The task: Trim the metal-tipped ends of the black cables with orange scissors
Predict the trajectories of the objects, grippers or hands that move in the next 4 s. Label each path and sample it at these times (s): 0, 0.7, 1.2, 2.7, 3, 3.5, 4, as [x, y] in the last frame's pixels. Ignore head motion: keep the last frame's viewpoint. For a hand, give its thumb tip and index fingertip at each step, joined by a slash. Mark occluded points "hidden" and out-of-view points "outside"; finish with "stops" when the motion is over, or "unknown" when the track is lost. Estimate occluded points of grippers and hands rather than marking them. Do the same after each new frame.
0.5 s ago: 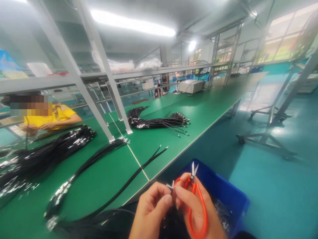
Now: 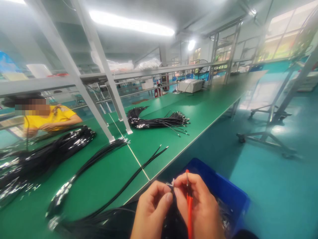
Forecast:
orange-handled scissors: [189, 199] [184, 204] [180, 208] [185, 204] [186, 205] [191, 188] [195, 188]
black metal-tipped cable: [172, 189] [163, 185] [168, 187] [172, 187] [171, 185] [180, 193] [181, 193]
left hand: [174, 190]/[171, 199] [165, 187]/[165, 187] [168, 188]/[170, 190] [171, 188]/[174, 190] [170, 185]/[174, 188] [176, 192]/[181, 202] [174, 192]/[179, 198]

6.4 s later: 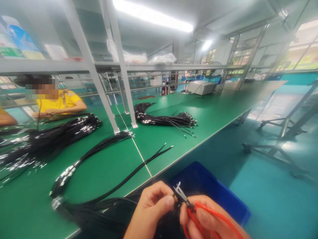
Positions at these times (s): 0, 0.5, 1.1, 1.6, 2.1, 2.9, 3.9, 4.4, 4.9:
orange-handled scissors: hidden [200, 211] [208, 200] [205, 215] [202, 206] [199, 193] [184, 191] [218, 190] [235, 185]
black metal-tipped cable: [175, 197] [176, 194] [187, 195] [178, 192] [180, 196] [180, 198] [169, 195] [187, 196] hidden
black metal-tipped cable: [140, 167] [140, 167] [140, 167] [140, 167] [140, 167] [140, 167] [140, 167] [140, 167] [145, 162]
left hand: [175, 197]/[173, 205] [177, 197]/[172, 203] [180, 195]/[184, 210] [176, 194]/[174, 200] [175, 198]/[175, 206] [179, 200]/[176, 210] [170, 192]/[166, 207] [178, 195]/[184, 204] [150, 162]/[150, 162]

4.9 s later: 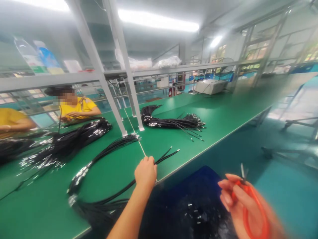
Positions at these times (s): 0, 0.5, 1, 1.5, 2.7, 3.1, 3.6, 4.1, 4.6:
orange-handled scissors: [248, 198] [226, 198] [257, 206] [261, 211] [221, 211] [211, 214] [213, 214] [213, 213] [212, 210]
black metal-tipped cable: [152, 166] hidden hidden hidden [203, 212] [195, 205] [197, 207] [194, 206] [191, 207]
left hand: [156, 165]/[156, 166] [183, 184]/[186, 183] [165, 185]/[169, 188] [188, 188]/[186, 185] unknown
right hand: [233, 182]/[229, 178] [209, 189]/[210, 185] [230, 187]/[234, 183] [231, 192]/[235, 189] [201, 200]/[204, 197] [193, 201]/[197, 203] [196, 201]/[199, 201] [195, 199]/[196, 196] [196, 197]/[198, 193]

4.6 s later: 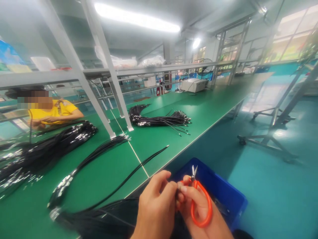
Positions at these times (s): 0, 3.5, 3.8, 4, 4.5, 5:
orange-handled scissors: [197, 193] [184, 205] [193, 202] [199, 193] [198, 194] [195, 199]
black metal-tipped cable: [178, 191] [171, 186] [170, 184] [177, 189] [180, 192] [176, 187]
left hand: [168, 186]/[177, 186] [168, 186]/[173, 189] [169, 185]/[172, 188] [174, 190]/[176, 195] [176, 190]/[178, 202] [173, 189]/[175, 197]
right hand: [183, 184]/[185, 180] [171, 209]/[177, 216] [180, 205]/[184, 199] [184, 190]/[188, 183] [180, 184]/[185, 181] [180, 191]/[184, 186]

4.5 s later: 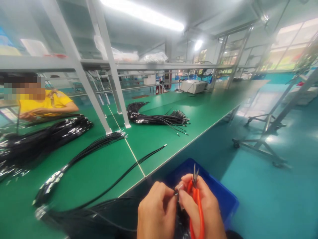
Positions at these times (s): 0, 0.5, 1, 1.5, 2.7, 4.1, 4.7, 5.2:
orange-handled scissors: [195, 195] [191, 200] [185, 209] [185, 206] [183, 188] [181, 188] [184, 193] hidden
black metal-tipped cable: [176, 193] [173, 187] [168, 190] [169, 192] [171, 193] [162, 198] [170, 193] [162, 189]
left hand: [172, 190]/[174, 203] [169, 190]/[171, 198] [172, 192]/[166, 194] [172, 192]/[166, 196] [173, 195]/[169, 200] [166, 193]/[166, 200] [172, 193]/[164, 200] [161, 189]/[160, 195]
right hand: [178, 185]/[183, 181] [177, 191]/[181, 186] [182, 216]/[171, 214] [177, 215]/[171, 215] [172, 185]/[172, 178] [170, 193]/[170, 178] [168, 184]/[174, 177] unknown

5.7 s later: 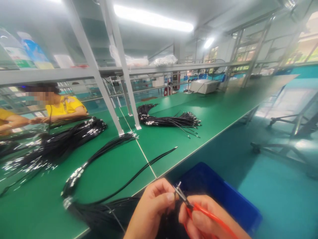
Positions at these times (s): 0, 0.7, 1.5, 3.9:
orange-handled scissors: hidden [201, 216] [219, 197] [231, 207]
black metal-tipped cable: [176, 193] [176, 192] [190, 196] [199, 205]
left hand: [176, 193]/[173, 197] [179, 194]/[173, 198] [182, 197]/[189, 206] [198, 205]/[200, 213]

